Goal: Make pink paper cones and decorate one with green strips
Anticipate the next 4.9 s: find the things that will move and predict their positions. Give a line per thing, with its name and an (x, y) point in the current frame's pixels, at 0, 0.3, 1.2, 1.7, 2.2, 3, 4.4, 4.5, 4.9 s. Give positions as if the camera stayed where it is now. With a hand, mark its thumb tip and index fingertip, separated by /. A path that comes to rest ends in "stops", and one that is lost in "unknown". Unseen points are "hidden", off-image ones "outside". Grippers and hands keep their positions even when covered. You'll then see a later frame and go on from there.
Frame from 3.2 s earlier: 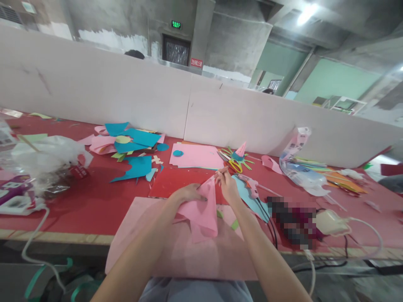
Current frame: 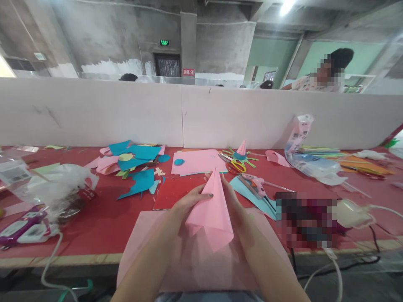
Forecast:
left hand: (213, 197)/(216, 186) (213, 197)/(218, 193) (211, 198)/(211, 191) (210, 194)/(210, 188) (210, 193)/(212, 186) (212, 199)/(216, 190) (212, 196)/(212, 193) stops
right hand: (221, 173)/(210, 174) (220, 175)/(210, 177) (217, 178)/(222, 187) (236, 173)/(231, 177) (227, 177)/(231, 171) (225, 174)/(216, 175) (218, 177)/(221, 187) (216, 179)/(220, 187) (218, 179)/(218, 186)

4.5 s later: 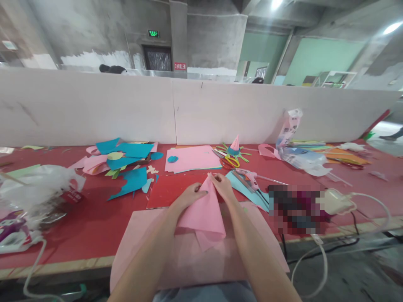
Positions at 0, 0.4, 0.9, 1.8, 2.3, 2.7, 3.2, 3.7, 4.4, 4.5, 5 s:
large pink paper cone: (205, 211) (206, 211) (205, 211) (201, 193) (200, 197) (200, 200) (201, 202) (199, 200) (204, 201) stops
left hand: (207, 192)/(206, 189) (206, 192)/(206, 189) (205, 192)/(205, 189) (193, 174)/(194, 174) (190, 175)/(187, 170) (197, 178)/(199, 178) (196, 180)/(199, 181) (196, 176)/(199, 176) (214, 177)/(210, 155) (215, 182)/(206, 156) (207, 184)/(204, 168)
right hand: (210, 175)/(214, 183) (213, 174)/(212, 181) (213, 175)/(212, 181) (222, 169)/(217, 171) (231, 165)/(213, 165) (215, 171)/(209, 168) (208, 185)/(207, 184) (222, 166)/(217, 168) (213, 166)/(206, 168) (215, 165)/(209, 169) (226, 162)/(219, 162)

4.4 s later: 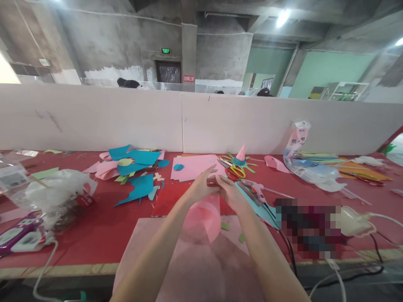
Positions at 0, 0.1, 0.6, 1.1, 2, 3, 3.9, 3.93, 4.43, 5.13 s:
large pink paper cone: (205, 215) (205, 215) (205, 215) (205, 215) (205, 215) (205, 215) (216, 220) (215, 220) (212, 220) (201, 221)
left hand: (219, 187)/(216, 166) (220, 193)/(212, 166) (212, 195)/(210, 178) (214, 184)/(216, 177) (212, 190)/(214, 191) (158, 182)/(160, 185) (187, 188)/(191, 189) (187, 188)/(191, 189) (192, 186)/(193, 187) (201, 200)/(204, 190)
right hand: (218, 177)/(211, 179) (221, 176)/(215, 180) (232, 174)/(224, 173) (220, 178)/(211, 175) (219, 177)/(207, 173) (228, 182)/(228, 182) (215, 183)/(216, 187) (214, 183)/(217, 187) (207, 190)/(211, 191) (213, 185)/(209, 190)

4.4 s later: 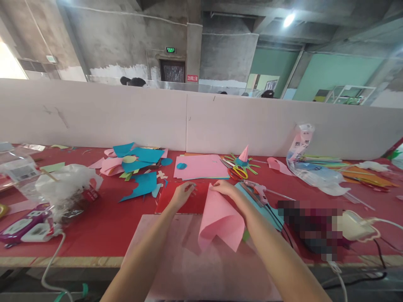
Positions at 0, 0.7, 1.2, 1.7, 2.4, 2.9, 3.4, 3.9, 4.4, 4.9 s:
large pink paper cone: (219, 217) (210, 219) (209, 221) (210, 222) (209, 222) (209, 222) (209, 214) (205, 197) stops
left hand: (195, 185)/(196, 186) (205, 198)/(208, 189) (206, 201)/(209, 192) (207, 202)/(210, 193) (207, 203)/(211, 194) (207, 203)/(211, 194) (206, 202)/(209, 192) (200, 191)/(201, 184) (199, 192)/(199, 190) (198, 196)/(198, 192)
right hand: (210, 189)/(213, 191) (217, 184)/(212, 189) (217, 185)/(215, 183) (215, 183)/(213, 182) (215, 185)/(211, 186) (215, 186)/(213, 184) (215, 183)/(211, 184) (214, 186)/(210, 186) (212, 191)/(210, 185) (212, 195)/(211, 188)

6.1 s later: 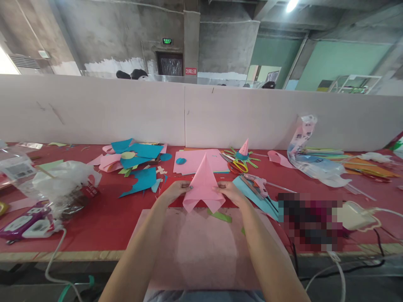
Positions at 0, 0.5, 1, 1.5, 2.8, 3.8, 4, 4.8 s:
right hand: (215, 189)/(213, 188) (214, 189)/(211, 188) (212, 190)/(210, 188) (212, 190)/(210, 189) (212, 191)/(210, 188) (219, 188)/(216, 184) (220, 187)/(216, 183) (229, 174)/(223, 176)

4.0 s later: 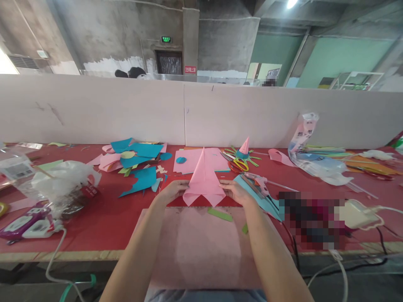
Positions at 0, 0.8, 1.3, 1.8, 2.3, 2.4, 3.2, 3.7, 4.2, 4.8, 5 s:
large pink paper cone: (204, 180) (202, 179) (202, 179) (203, 179) (204, 180) (205, 180) (205, 186) (204, 189) (205, 184) (206, 180) (205, 180)
right hand: (220, 186)/(216, 182) (230, 172)/(223, 175) (230, 172)/(224, 175) (230, 173)/(226, 179) (222, 177)/(219, 179) (219, 180)/(217, 181) (216, 181)/(214, 180) (214, 185)/(211, 181) (216, 188)/(211, 184) (219, 186)/(214, 181) (220, 184)/(215, 181)

